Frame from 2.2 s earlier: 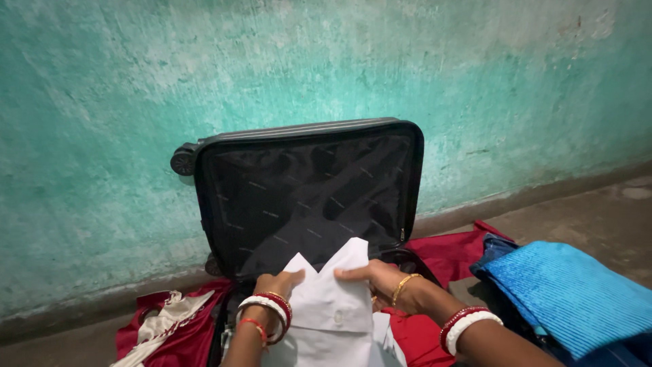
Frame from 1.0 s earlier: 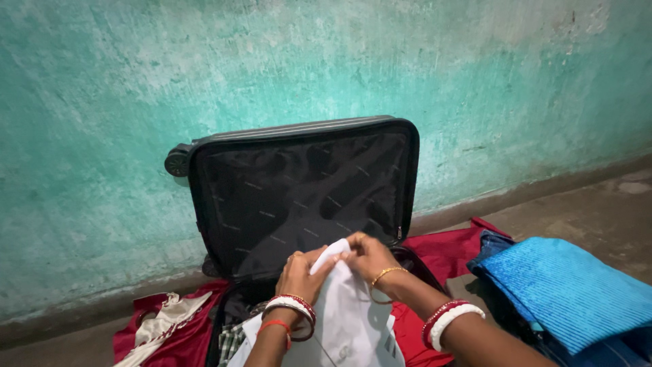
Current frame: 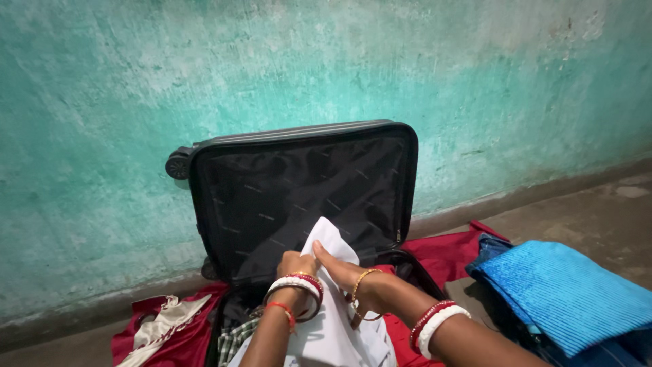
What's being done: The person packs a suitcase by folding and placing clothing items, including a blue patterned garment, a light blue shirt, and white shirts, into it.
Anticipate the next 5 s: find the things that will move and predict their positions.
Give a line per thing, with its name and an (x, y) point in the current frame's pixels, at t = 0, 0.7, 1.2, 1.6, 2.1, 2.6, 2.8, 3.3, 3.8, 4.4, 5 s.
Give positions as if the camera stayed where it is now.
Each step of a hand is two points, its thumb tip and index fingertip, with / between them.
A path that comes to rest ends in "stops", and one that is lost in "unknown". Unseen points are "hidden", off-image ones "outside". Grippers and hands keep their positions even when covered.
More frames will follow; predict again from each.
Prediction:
white collared shirt with black label: (328, 301) (353, 294) (329, 253) (335, 240) (345, 258) (343, 265) (335, 261) (320, 260) (324, 265) (353, 276) (350, 279)
left hand: (311, 259)/(308, 266) (346, 255)/(347, 252) (284, 258)/(316, 265) (286, 249)/(325, 264) (324, 232)/(329, 243) (337, 241)/(332, 249) (323, 234)/(323, 242) (298, 229)/(305, 246) (300, 237)/(306, 242) (325, 232)/(331, 242) (303, 226)/(320, 249)
right hand: (315, 243)/(330, 265) (355, 235)/(348, 255) (339, 207)/(323, 219) (352, 192)/(332, 210) (364, 217)/(350, 247) (362, 224)/(357, 247) (349, 238)/(349, 246) (358, 275)/(359, 260) (360, 242)/(356, 247) (362, 223)/(362, 227) (361, 229)/(371, 241)

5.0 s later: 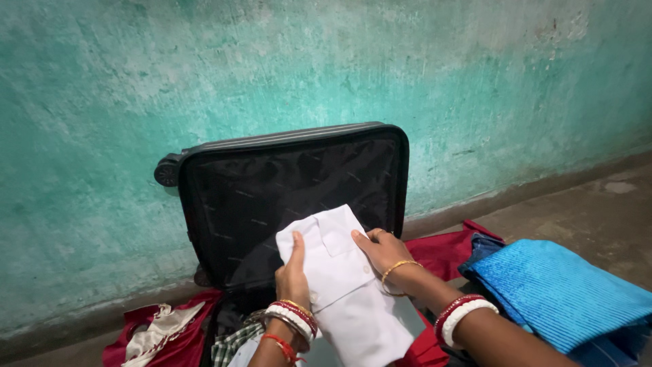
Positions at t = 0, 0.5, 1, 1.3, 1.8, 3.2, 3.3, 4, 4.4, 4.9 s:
white collared shirt with black label: (344, 283) (339, 281) (318, 251) (324, 247) (319, 250) (287, 237) (287, 241) (291, 241) (275, 246) (274, 235)
left hand: (296, 232)/(313, 253) (272, 226)/(294, 241) (236, 243)/(260, 243) (274, 234)/(280, 239) (272, 227)/(305, 230) (273, 237)/(279, 229) (276, 237)/(285, 233) (313, 248)/(301, 234) (292, 240)/(281, 234) (307, 244)/(273, 226)
right hand: (354, 232)/(365, 245) (355, 257)/(355, 258) (346, 256)/(342, 246) (358, 233)/(353, 229) (345, 224)/(343, 223) (340, 240)/(345, 263) (337, 247)/(348, 263) (363, 217)/(368, 208) (331, 275)/(327, 259) (342, 251)/(330, 250)

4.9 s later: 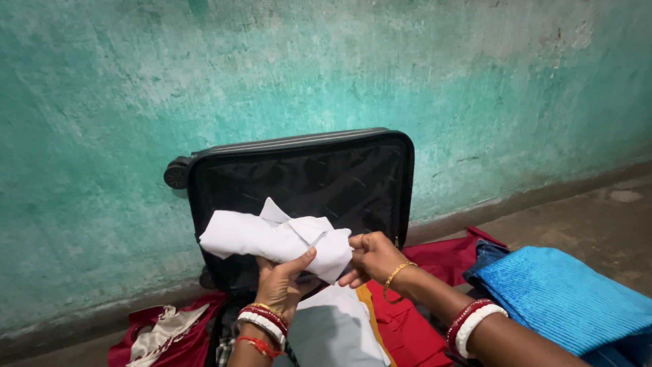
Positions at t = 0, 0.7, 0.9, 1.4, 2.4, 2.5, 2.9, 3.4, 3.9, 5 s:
white collared shirt with black label: (280, 240) (283, 240) (289, 244) (305, 245) (326, 263) (326, 266) (324, 271) (323, 276) (326, 283) (336, 283)
left hand: (313, 249)/(279, 231) (316, 250)/(273, 230) (309, 246)/(286, 232) (294, 248)/(309, 241) (278, 258)/(275, 255) (275, 259)/(272, 256) (271, 262)/(269, 260) (263, 261)/(266, 262) (268, 263)/(270, 263) (292, 269)/(290, 265)
right hand: (347, 256)/(335, 255) (349, 222)/(336, 243) (342, 227)/(334, 237) (358, 233)/(354, 261) (373, 229)/(380, 208) (378, 225)/(375, 216) (382, 221)/(370, 221) (369, 242)/(371, 248) (369, 241)/(375, 244) (375, 243)/(374, 248)

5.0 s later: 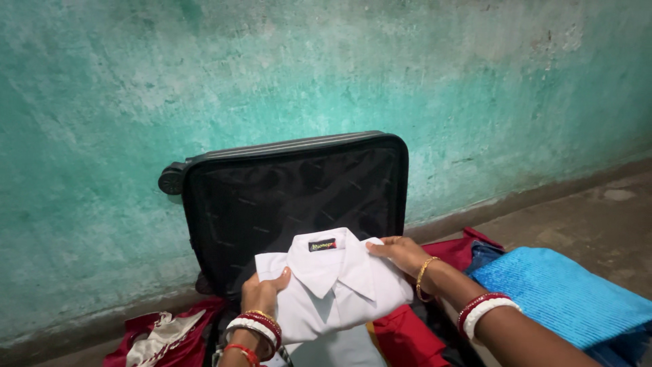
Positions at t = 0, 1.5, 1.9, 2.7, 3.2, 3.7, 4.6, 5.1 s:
white collared shirt with black label: (331, 285) (347, 277) (354, 277) (501, 237) (546, 279) (545, 276) (533, 278) (533, 278)
left hand: (287, 272)/(285, 268) (302, 269)/(299, 281) (313, 268)/(313, 270) (476, 267)/(459, 236) (504, 283)/(489, 279) (506, 285)/(469, 273) (499, 297)/(466, 263) (391, 320)/(377, 302)
right hand: (369, 244)/(369, 250) (383, 239)/(386, 251) (393, 248)/(392, 252) (552, 219)/(556, 215) (605, 272)/(621, 280) (603, 268)/(617, 260) (541, 250)/(560, 249) (439, 255)/(447, 247)

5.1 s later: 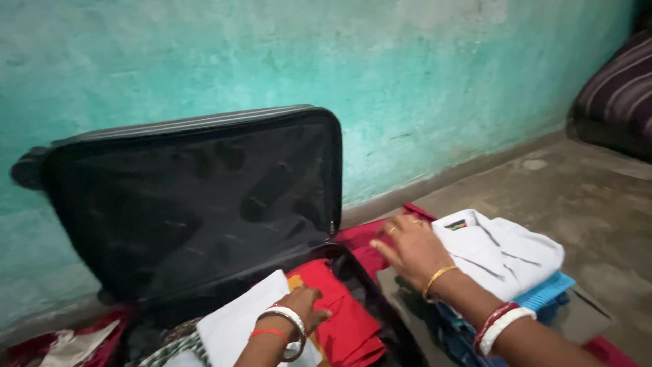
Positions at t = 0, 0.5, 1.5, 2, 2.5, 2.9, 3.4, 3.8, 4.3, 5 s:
plain white garment: (244, 321) (261, 343) (255, 341) (250, 303) (256, 257) (249, 274) (252, 288) (273, 281) (302, 268) (284, 254)
left hand: (329, 315)/(317, 296) (254, 365)/(244, 348) outside (260, 364)/(237, 328) (251, 286)/(217, 250) (220, 259)/(214, 271) (253, 254)/(232, 255) (220, 293)/(216, 271) (264, 330)/(224, 260) (224, 267)/(233, 239)
right hand: (375, 244)/(384, 234) (307, 330)/(306, 322) (285, 364)/(280, 360) (258, 264)/(271, 259) (260, 204)/(266, 217) (224, 217)/(222, 228) (257, 265)/(249, 250) (303, 216)/(305, 209) (286, 203)/(285, 199) (285, 192)/(291, 198)

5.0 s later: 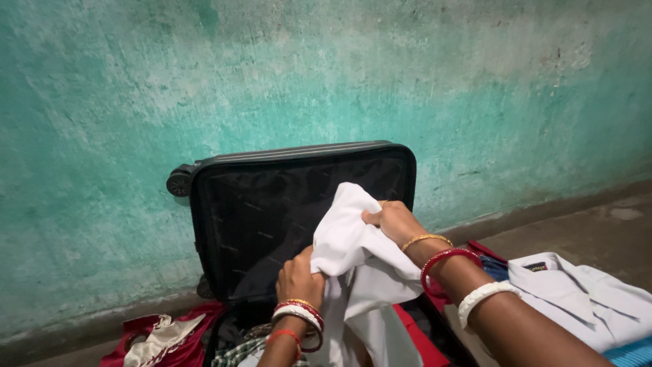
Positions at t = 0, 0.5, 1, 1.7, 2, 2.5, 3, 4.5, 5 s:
plain white garment: (359, 265) (355, 267) (342, 262) (345, 273) (325, 275) (314, 273) (323, 268) (340, 290) (344, 270)
left hand: (313, 268)/(319, 247) (326, 270)/(293, 219) (307, 262)/(305, 235) (297, 251)/(300, 248) (287, 245)/(287, 245) (285, 251)/(291, 256) (269, 238)/(277, 249) (269, 244)/(282, 255) (293, 243)/(275, 222)
right hand: (363, 213)/(366, 219) (347, 215)/(351, 221) (353, 221)/(361, 214) (358, 224)/(366, 216) (343, 238)/(355, 255) (317, 298)/(309, 231) (351, 223)/(353, 219) (321, 250)/(321, 274) (340, 209)/(327, 220)

